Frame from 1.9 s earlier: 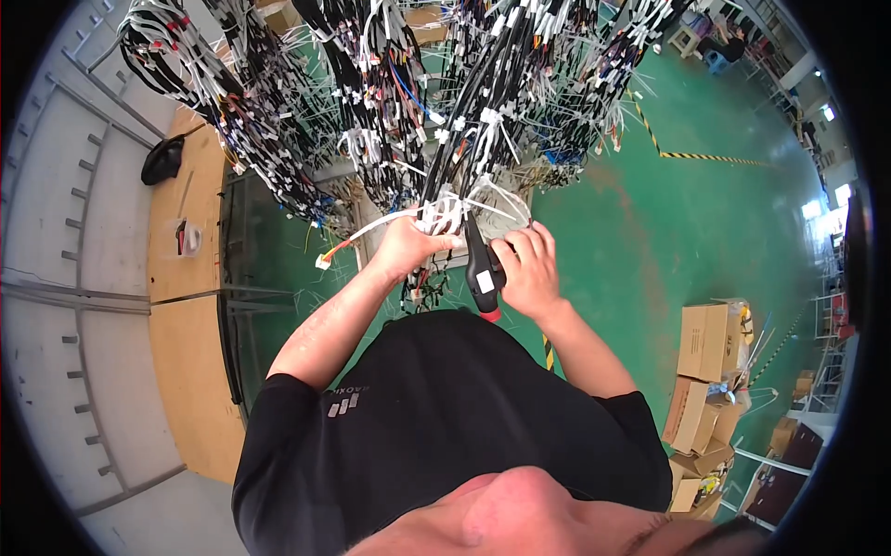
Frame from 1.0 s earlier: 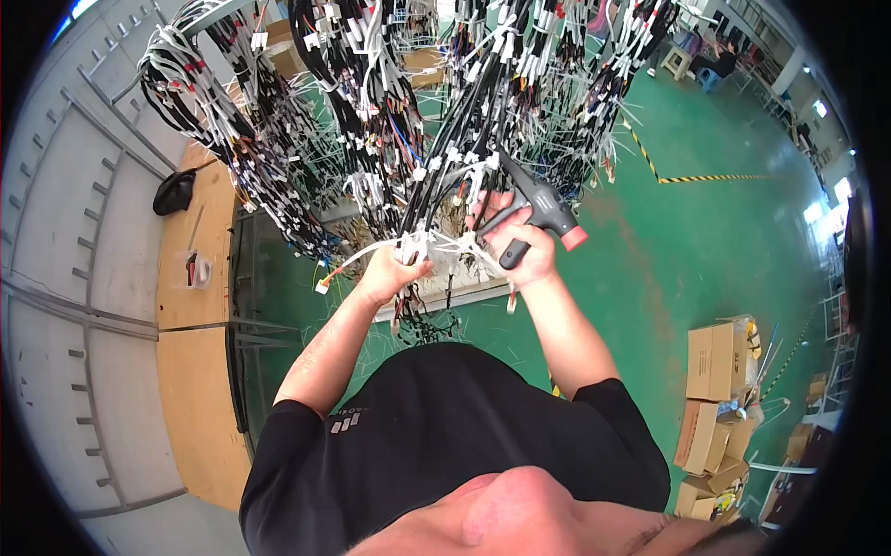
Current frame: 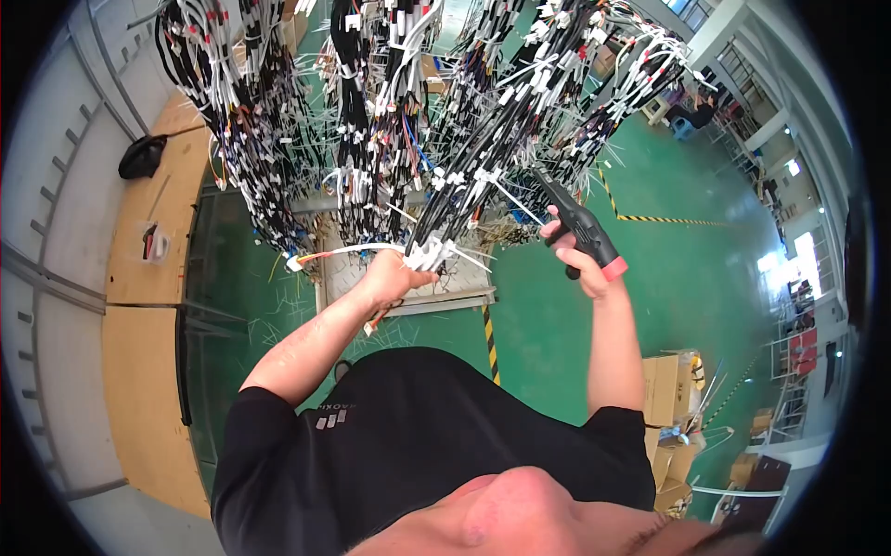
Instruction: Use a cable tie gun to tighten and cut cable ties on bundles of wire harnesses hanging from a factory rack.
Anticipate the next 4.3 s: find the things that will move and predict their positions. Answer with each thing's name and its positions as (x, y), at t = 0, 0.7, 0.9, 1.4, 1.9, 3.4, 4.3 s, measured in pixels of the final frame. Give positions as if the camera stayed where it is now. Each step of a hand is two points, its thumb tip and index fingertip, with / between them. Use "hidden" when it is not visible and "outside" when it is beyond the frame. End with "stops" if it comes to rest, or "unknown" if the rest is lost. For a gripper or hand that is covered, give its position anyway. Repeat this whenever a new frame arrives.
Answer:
black cable tie gun with red cap: (582, 228) (562, 227) (560, 227) (526, 246) (522, 251) (534, 298) (501, 313)
black and white wire harness bundle: (457, 195) (463, 191) (467, 191) (470, 189) (467, 191) (439, 193) (439, 188)
left hand: (434, 279)/(428, 269) (433, 271)/(427, 256) (433, 271)/(428, 258) (437, 273)/(430, 255) (438, 275)/(429, 261) (409, 284)/(416, 271) (401, 283)/(405, 270)
right hand: (562, 251)/(557, 206) (560, 247)/(541, 211) (557, 250)/(547, 222) (539, 247)/(537, 227) (538, 250)/(535, 228) (519, 313)/(507, 288) (487, 309)/(484, 295)

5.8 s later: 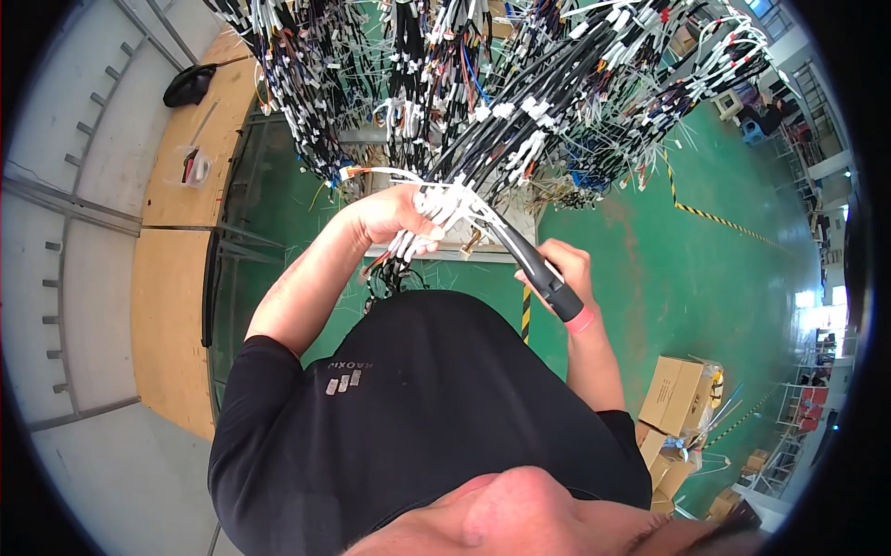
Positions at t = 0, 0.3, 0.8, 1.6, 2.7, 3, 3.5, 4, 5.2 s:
black cable tie gun with red cap: (543, 275) (525, 278) (576, 273) (580, 244) (559, 288) (553, 289) (553, 275) (547, 285) (557, 246)
left hand: (441, 236)/(452, 221) (443, 232)/(451, 217) (460, 234)/(453, 234) (479, 239)/(473, 241) (445, 228)/(463, 222) (441, 227)/(460, 227) (429, 211)/(469, 229) (439, 212)/(476, 222) (462, 236)/(474, 226)
right hand: (516, 271)/(537, 266) (530, 271)/(532, 244) (557, 276)/(558, 246) (560, 273)/(551, 238) (540, 282)/(541, 256) (532, 289)/(531, 256) (531, 290)/(519, 257) (529, 296)/(521, 262) (533, 276)/(513, 237)

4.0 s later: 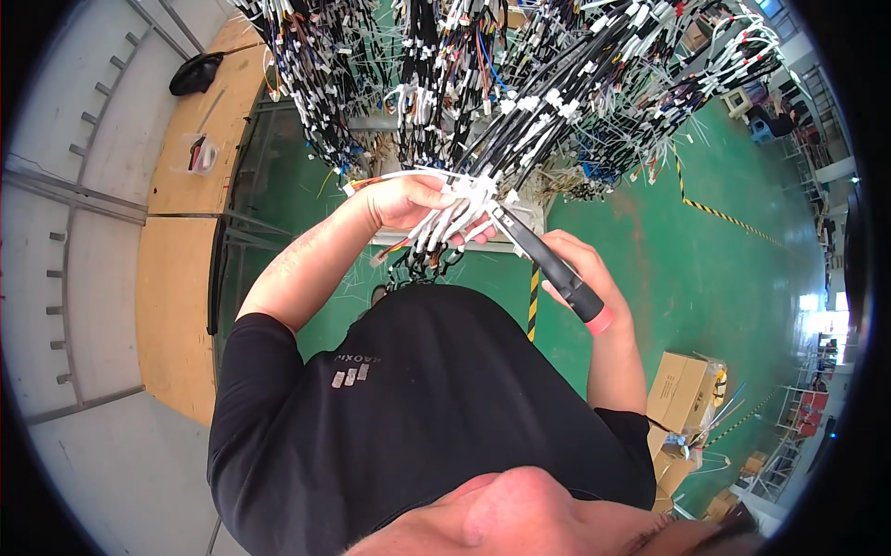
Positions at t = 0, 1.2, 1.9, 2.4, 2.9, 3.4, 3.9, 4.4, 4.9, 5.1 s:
black cable tie gun with red cap: (561, 275) (573, 235) (541, 200) (592, 235) (569, 238) (547, 262) (547, 258) (545, 237) (551, 263) (540, 265)
black and white wire harness bundle: (530, 122) (536, 128) (537, 128) (523, 116) (527, 117) (531, 119) (528, 117) (514, 110) stops
left hand: (454, 198)/(490, 210) (476, 224)/(488, 214) (487, 245)/(492, 218) (445, 214)/(475, 206) (442, 219)/(477, 212) (458, 223)/(470, 215) (457, 218)/(468, 207) (436, 212)/(468, 205) (434, 208)/(475, 196) (434, 212)/(475, 201)
right hand: (542, 285)/(535, 251) (549, 265)/(529, 225) (509, 234)/(506, 193) (559, 267)/(540, 213) (558, 259)/(537, 221) (545, 258)/(534, 230) (548, 246)/(537, 222) (570, 233)/(572, 207) (540, 264)/(553, 239) (541, 264)/(554, 240)

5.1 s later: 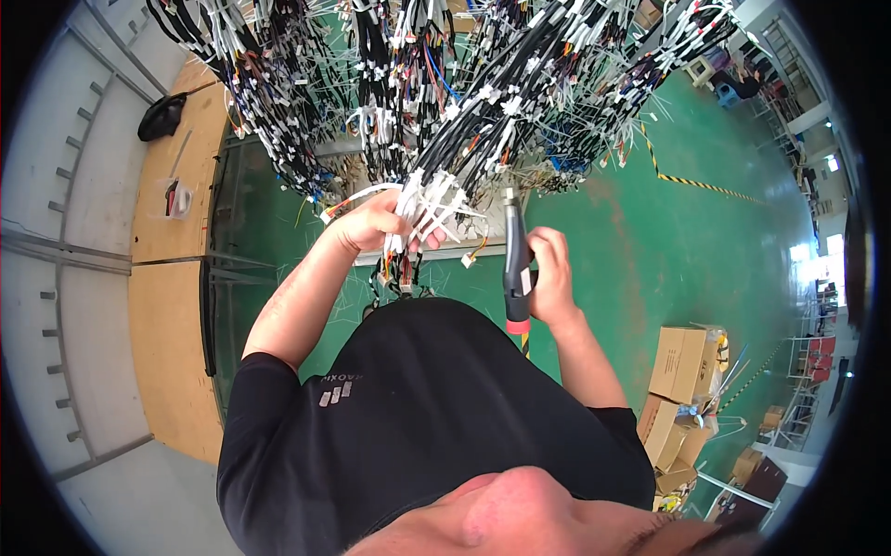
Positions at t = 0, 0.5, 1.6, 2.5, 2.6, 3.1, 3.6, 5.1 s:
black cable tie gun with red cap: (517, 267) (522, 259) (495, 260) (500, 260) (500, 258) (496, 253) (543, 256) (521, 265)
left hand: (404, 232)/(443, 214) (409, 233)/(447, 218) (410, 239)/(457, 211) (411, 239)/(452, 209) (412, 240)/(453, 207) (408, 243)/(451, 211) (427, 232)/(441, 220) (428, 236)/(449, 226)
right hand: (518, 265)/(527, 241) (528, 238)/(529, 222) (522, 249)/(508, 226) (506, 259)/(510, 231) (508, 258)/(510, 230) (508, 253)/(510, 225) (528, 272)/(517, 235) (520, 253)/(506, 232)

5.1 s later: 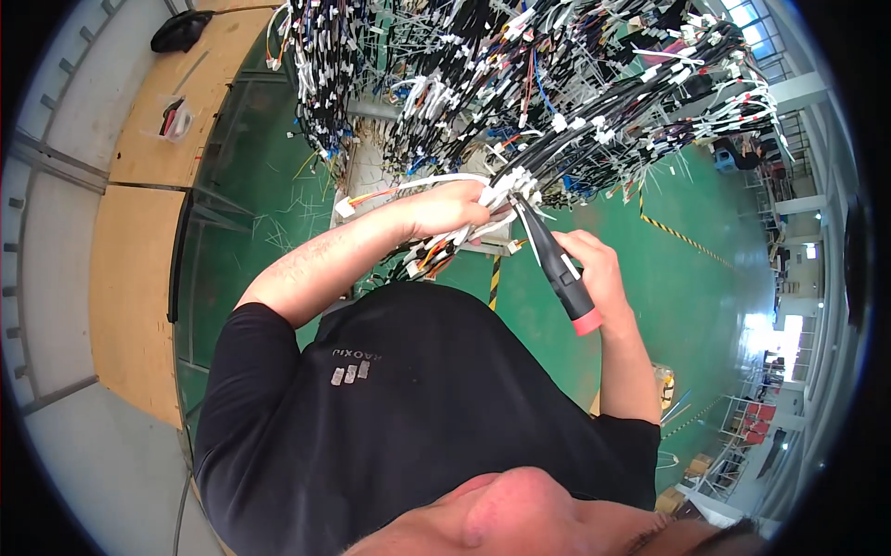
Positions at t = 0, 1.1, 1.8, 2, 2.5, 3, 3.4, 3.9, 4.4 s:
black cable tie gun with red cap: (560, 272) (543, 268) (571, 243) (554, 239) (528, 251) (541, 253) (531, 260) (539, 247) (533, 257)
black and white wire harness bundle: (568, 139) (542, 133) (516, 103) (512, 94) (531, 110) (536, 113) (540, 113) (544, 113) (548, 114)
left hand: (481, 224)/(496, 219) (485, 216)/(483, 209) (446, 171)/(450, 175) (423, 154)/(437, 176) (443, 172)/(447, 197) (450, 175)/(450, 200) stops
right hand: (561, 261)/(553, 239) (537, 263)/(553, 241) (547, 247)/(557, 211) (538, 237)/(546, 208) (514, 251)/(518, 221) (524, 253)/(524, 224) (516, 257)/(519, 226) (514, 257)/(513, 223) (519, 255)/(523, 221)

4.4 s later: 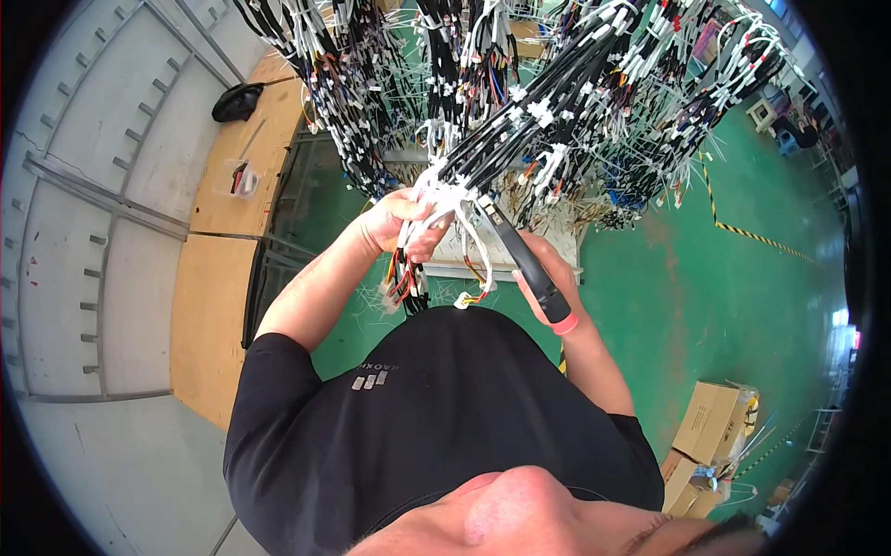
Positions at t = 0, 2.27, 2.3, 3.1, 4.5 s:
black cable tie gun with red cap: (533, 272) (571, 267) (571, 265) (577, 249) (600, 221)
black and white wire harness bundle: (508, 126) (546, 151) (549, 150) (545, 149) (557, 149)
left hand: (420, 202)/(438, 225) (477, 217)/(511, 223) (483, 221)/(512, 225) (484, 268)/(506, 248) (499, 255)/(506, 228)
right hand: (519, 273)/(516, 237) (527, 296)/(529, 254) (527, 295)/(528, 251) (547, 286)/(535, 245) (568, 273)/(552, 226)

